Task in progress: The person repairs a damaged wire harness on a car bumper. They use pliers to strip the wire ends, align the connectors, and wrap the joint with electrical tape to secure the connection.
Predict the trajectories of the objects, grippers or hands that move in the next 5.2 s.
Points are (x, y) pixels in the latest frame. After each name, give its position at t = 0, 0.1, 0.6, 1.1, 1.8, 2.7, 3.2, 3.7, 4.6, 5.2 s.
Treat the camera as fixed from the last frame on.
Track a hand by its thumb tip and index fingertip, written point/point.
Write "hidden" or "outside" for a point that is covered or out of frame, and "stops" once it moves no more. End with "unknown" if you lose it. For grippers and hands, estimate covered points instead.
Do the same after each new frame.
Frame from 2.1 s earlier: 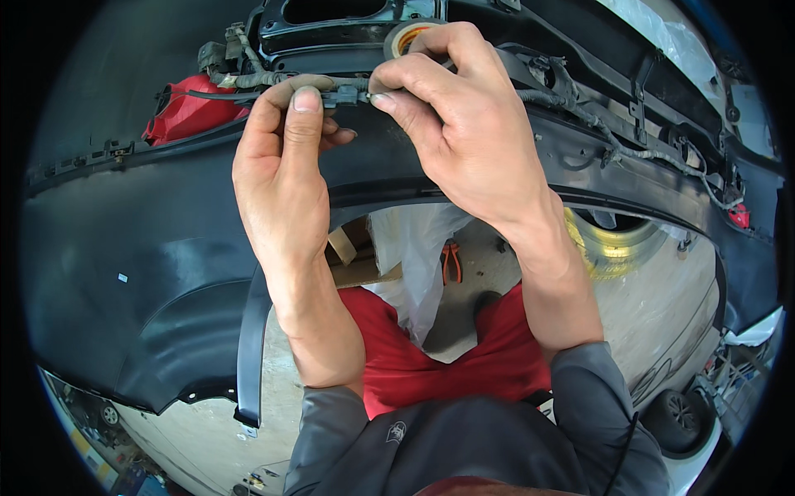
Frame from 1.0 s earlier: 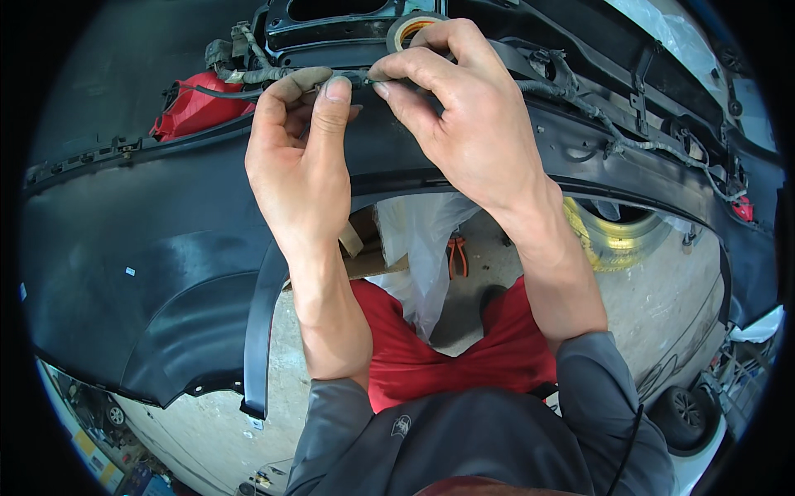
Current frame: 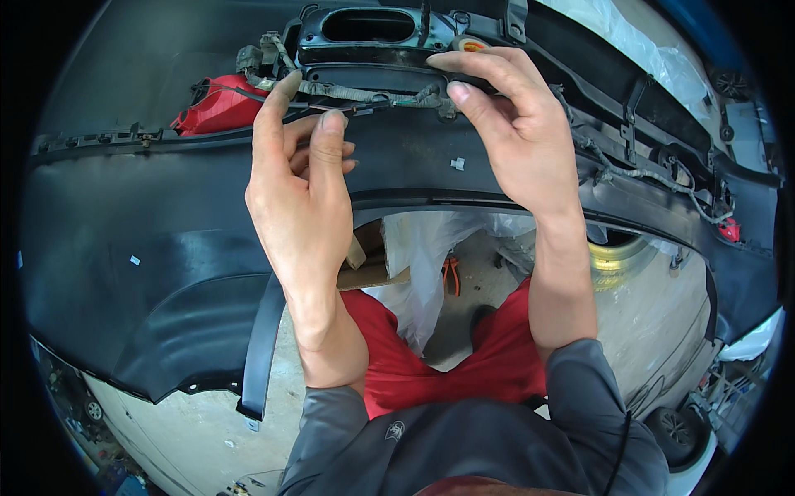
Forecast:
roll of black electrical tape: (471, 47) (488, 67) (440, 109) (446, 118) (449, 105) (441, 120) (448, 127) (449, 134) (383, 142) (360, 111)
harness wire with black connector: (361, 110) (361, 110) (361, 110) (361, 110) (361, 110) (361, 110) (361, 110) (361, 110) (386, 130) (347, 102)
left hand: (333, 111)/(307, 84) (324, 112)/(297, 87) (434, 152)/(386, 92) (432, 156)/(401, 113) (418, 149)/(410, 130) (401, 140)/(384, 133) (410, 157)/(386, 103) (423, 180)/(404, 143) (372, 139)/(358, 127) (341, 122)/(343, 75)
right hand: (457, 91)/(440, 59) (465, 84)/(459, 31) (438, 167)/(445, 34) (457, 180)/(451, 79) (441, 169)/(461, 102) (433, 185)/(448, 109) (438, 191)/(461, 121) (453, 211)/(454, 139) (387, 154)/(391, 162) (370, 129)/(363, 138)

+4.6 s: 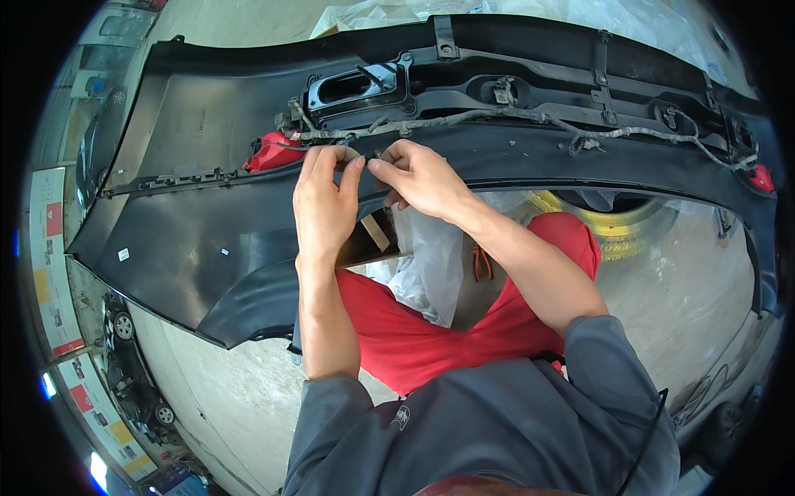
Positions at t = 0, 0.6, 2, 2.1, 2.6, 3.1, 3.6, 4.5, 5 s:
roll of black electrical tape: (370, 159) (355, 142) (350, 137) (351, 136) (349, 134) (353, 116) (347, 115) (355, 137) (357, 135)
harness wire with black connector: (356, 154) (342, 139) (344, 130) (344, 129) (345, 126) (351, 136) (349, 139) (348, 131) (347, 125)
left hand: (355, 159)/(347, 154) (344, 151)/(341, 122) (343, 132)/(345, 126) (342, 130)/(345, 125) (342, 126)/(344, 121) (346, 137)/(342, 126) (349, 144)/(335, 118) (342, 137)/(345, 123) (341, 130)/(347, 119)
right hand: (371, 166)/(382, 170) (361, 152)/(364, 157) (356, 138)/(375, 130) (355, 138)/(374, 130) (353, 138)/(369, 133) (361, 137)/(374, 119) (351, 123)/(349, 118) (357, 144)/(366, 161) (361, 144)/(366, 154)

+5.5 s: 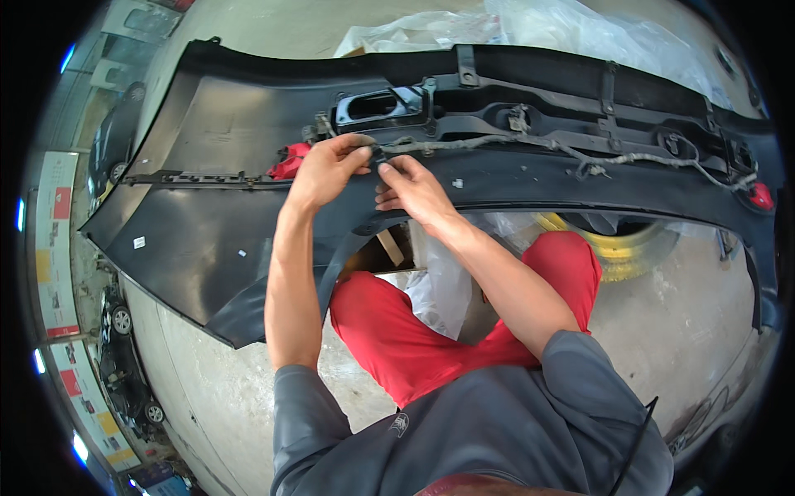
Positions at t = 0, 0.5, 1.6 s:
roll of black electrical tape: (379, 159) (376, 164) (383, 132)
right hand: (381, 163)/(379, 169) (381, 150)/(378, 155) (379, 124)/(375, 131)

